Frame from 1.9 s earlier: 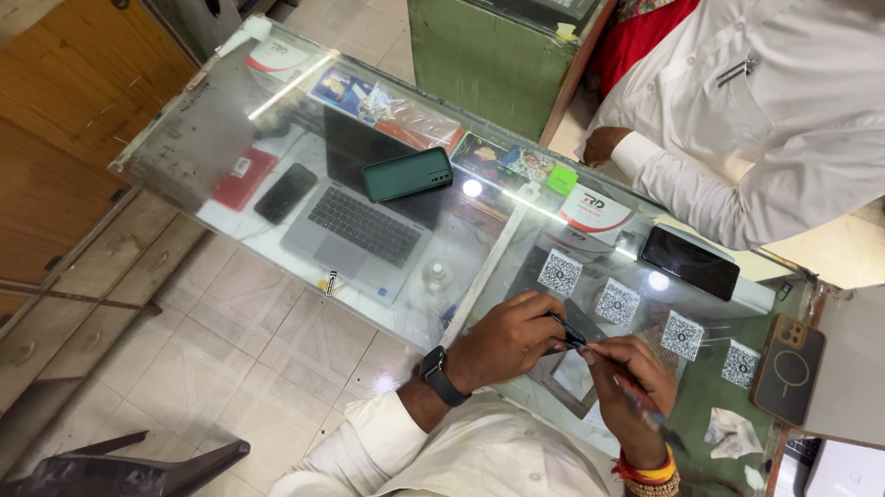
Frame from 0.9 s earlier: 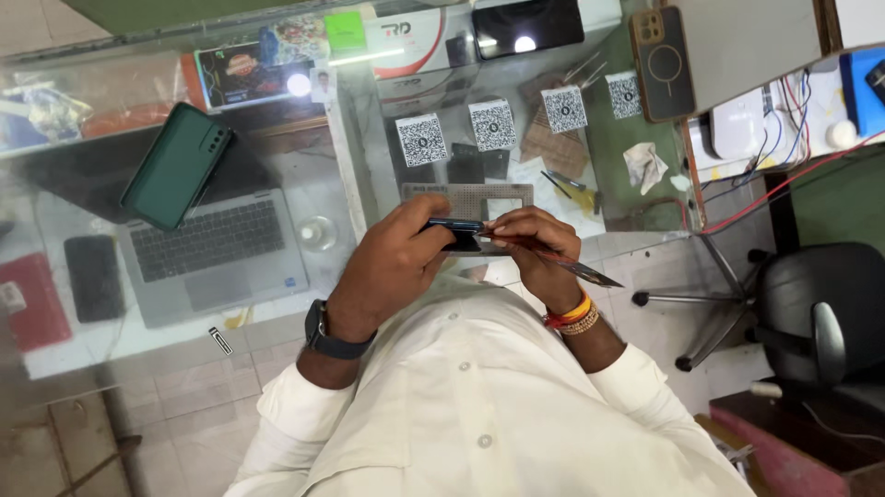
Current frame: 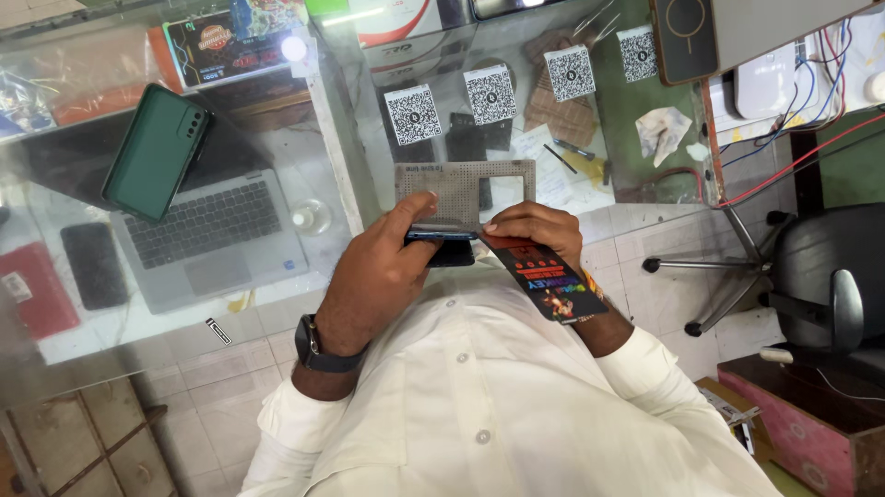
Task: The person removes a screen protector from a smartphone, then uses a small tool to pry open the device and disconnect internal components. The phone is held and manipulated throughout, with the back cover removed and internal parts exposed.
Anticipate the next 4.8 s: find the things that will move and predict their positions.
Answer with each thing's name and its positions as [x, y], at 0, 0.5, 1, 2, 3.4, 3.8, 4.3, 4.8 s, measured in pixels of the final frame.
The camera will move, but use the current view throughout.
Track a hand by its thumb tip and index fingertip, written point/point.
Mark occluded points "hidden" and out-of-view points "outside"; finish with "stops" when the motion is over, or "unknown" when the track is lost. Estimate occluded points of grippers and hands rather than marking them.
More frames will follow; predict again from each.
dark smartphone body: [444, 242] [444, 241] [444, 244] [445, 246] [467, 202] [473, 227] [437, 192] [433, 196]
thin printed plastic card with pale back: [545, 279] [523, 294] [515, 282] [521, 283] [575, 223] [535, 242] [544, 250] [523, 258]
left hand: [429, 249]/[428, 242] [427, 253]/[435, 238] [426, 264]/[435, 252] [422, 265]/[432, 255] [453, 232]/[449, 214] [459, 244]/[459, 223] [427, 201]/[362, 148] [436, 202]/[363, 129]
right hand: [484, 241]/[490, 226] [477, 251]/[483, 233] [472, 249]/[480, 237] [472, 250]/[481, 238] [513, 227]/[517, 219] [502, 233]/[500, 223] [494, 219]/[492, 215] [475, 252]/[480, 247]

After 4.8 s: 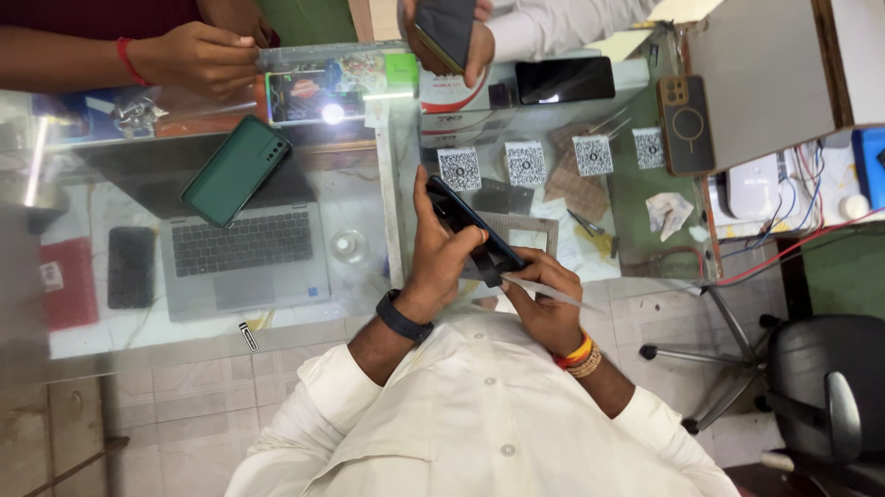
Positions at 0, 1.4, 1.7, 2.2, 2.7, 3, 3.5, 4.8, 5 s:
dark smartphone body: [474, 229] [469, 262] [469, 259] [472, 262] [475, 261] [474, 258] [470, 259] [470, 253] [471, 251]
dark glossy phone back cover: [470, 235] [469, 263] [469, 261] [472, 263] [475, 262] [474, 260] [470, 260] [471, 255] [471, 252]
thin printed plastic card with pale back: [546, 291] [555, 260] [551, 253] [539, 243] [541, 234] [544, 226] [537, 227] [532, 196] [535, 202]
left hand: [476, 234]/[422, 169] [470, 236]/[457, 209] [448, 204]/[447, 217] [458, 206]/[469, 204] [465, 205]/[473, 201] [454, 197]/[464, 194] [455, 203]/[466, 199] [457, 194]/[468, 192] [457, 193]/[467, 191]
right hand: [504, 282]/[510, 277] [501, 272]/[510, 261] [501, 265]/[514, 255] [490, 261]/[499, 252] [491, 249]/[502, 244] [490, 236]/[500, 247] [486, 241]/[498, 234] [478, 218]/[496, 208] [481, 214]/[495, 207]

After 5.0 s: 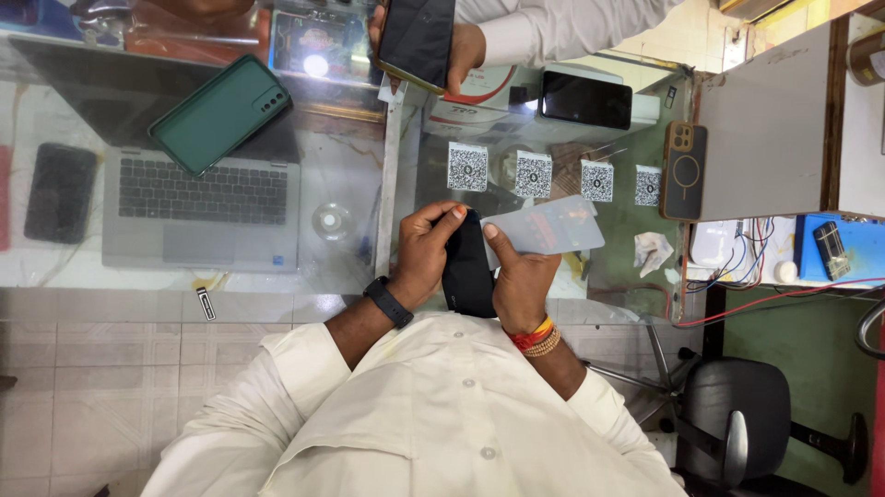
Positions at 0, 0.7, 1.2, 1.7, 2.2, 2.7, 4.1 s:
dark smartphone body: [469, 264] [481, 268] [489, 279] [485, 289] [490, 286] [490, 283] [489, 290]
dark glossy phone back cover: [469, 265] [481, 270] [489, 281] [484, 290] [490, 288] [490, 284] [489, 291]
thin printed plastic card with pale back: [543, 228] [580, 240] [589, 250] [579, 239] [562, 208] [560, 201] [608, 245]
left hand: [467, 202]/[476, 201] [487, 208]/[496, 207] [503, 225]/[505, 221] [507, 231]/[506, 239] [512, 226]/[517, 211] [516, 221]/[518, 211] [489, 224]/[536, 280]
right hand: [486, 228]/[501, 223] [510, 228]/[516, 232] [512, 241]/[522, 238] [515, 248]/[528, 246] [518, 242]/[521, 220] [518, 235]/[521, 215] [541, 261]/[554, 262]

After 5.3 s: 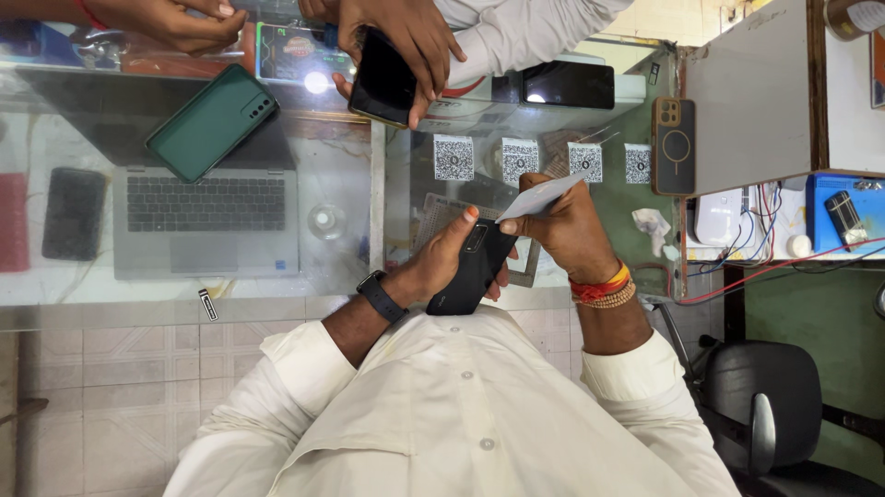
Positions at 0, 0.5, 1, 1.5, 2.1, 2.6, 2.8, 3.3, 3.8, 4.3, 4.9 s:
dark smartphone body: [473, 266] [473, 264] [468, 256] [460, 258] [432, 265] [433, 259] [439, 263] [452, 270] [454, 265] [458, 262] [456, 255]
dark glossy phone back cover: [473, 268] [473, 266] [468, 257] [460, 261] [433, 267] [434, 256] [440, 261] [455, 270] [458, 267] stops
thin printed plastic card with pale back: [541, 197] [530, 181] [562, 172] [536, 187] [572, 192] [553, 178] stops
left hand: [465, 204]/[510, 257] [472, 198]/[514, 251] [445, 185]/[517, 218] [433, 184]/[497, 207] [366, 205]/[459, 223] [364, 211]/[450, 212] [370, 211]/[454, 213] [401, 211]/[466, 217] [405, 200]/[466, 206] [412, 196]/[465, 205] [416, 194]/[463, 196]
right hand: [499, 229]/[521, 221] [506, 223]/[504, 202] [517, 218]/[516, 211] [497, 236]/[504, 217] [553, 216]/[584, 191] [463, 271]/[469, 253] [459, 270]/[463, 256] [454, 272]/[457, 260] [455, 269]/[449, 253] [459, 259]/[457, 241] [459, 235]/[460, 223]

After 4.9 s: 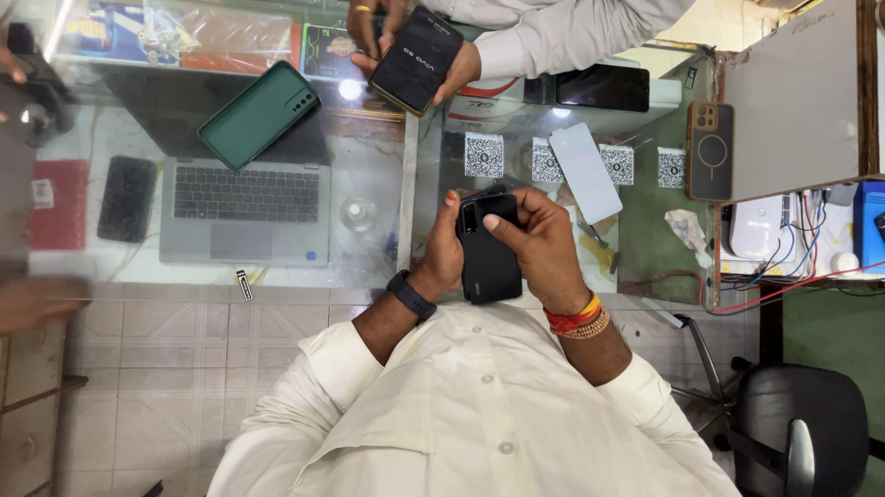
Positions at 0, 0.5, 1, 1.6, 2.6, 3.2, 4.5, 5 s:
dark smartphone body: [485, 242] [488, 242] [486, 241] [487, 241] [485, 232] [476, 228] stops
left hand: [449, 178]/[495, 183] [463, 180]/[507, 181] [460, 178]/[505, 181] [456, 184]/[509, 183] [454, 180]/[513, 180] [451, 173]/[512, 178] [460, 169]/[511, 168] [473, 173]/[506, 160]
right hand: [489, 221]/[491, 209] [491, 210]/[492, 203] [491, 208]/[491, 205] [482, 239]/[486, 221] [479, 244]/[478, 234] [475, 242]/[475, 229] [484, 197]/[481, 192] [483, 195]/[483, 191]

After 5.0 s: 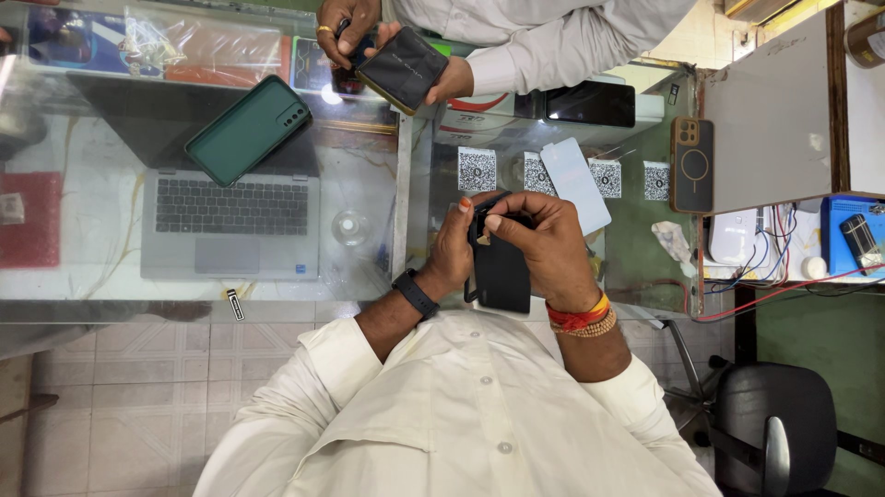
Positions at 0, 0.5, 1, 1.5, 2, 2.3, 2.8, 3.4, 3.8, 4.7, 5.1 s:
dark smartphone body: [477, 248] [477, 250] [484, 241] [481, 243] [495, 224] [504, 230] [452, 236] [406, 260] [476, 294] [444, 284] [444, 257]
dark glossy phone back cover: [502, 264] [500, 270] [504, 266] [509, 284] [525, 292] [545, 314] [604, 272] [665, 234] [634, 200] [619, 212] [619, 212]
left hand: [478, 197]/[509, 183] [458, 191]/[508, 184] [460, 205]/[515, 192] [458, 209]/[514, 203] [471, 225]/[521, 199] [488, 244]/[523, 203] [385, 185]/[472, 176] [330, 222]/[424, 200] [404, 247]/[492, 231] [370, 227]/[474, 221] [371, 199]/[477, 197]
right hand: [489, 219]/[488, 214] [490, 230]/[494, 217] [483, 255]/[483, 242] [487, 263]/[485, 250] [504, 272]/[503, 260] [521, 294]/[519, 286] [589, 255]/[603, 235] [668, 214]/[672, 195] [608, 192]/[621, 175] [482, 301]/[500, 239] [474, 289]/[490, 233]

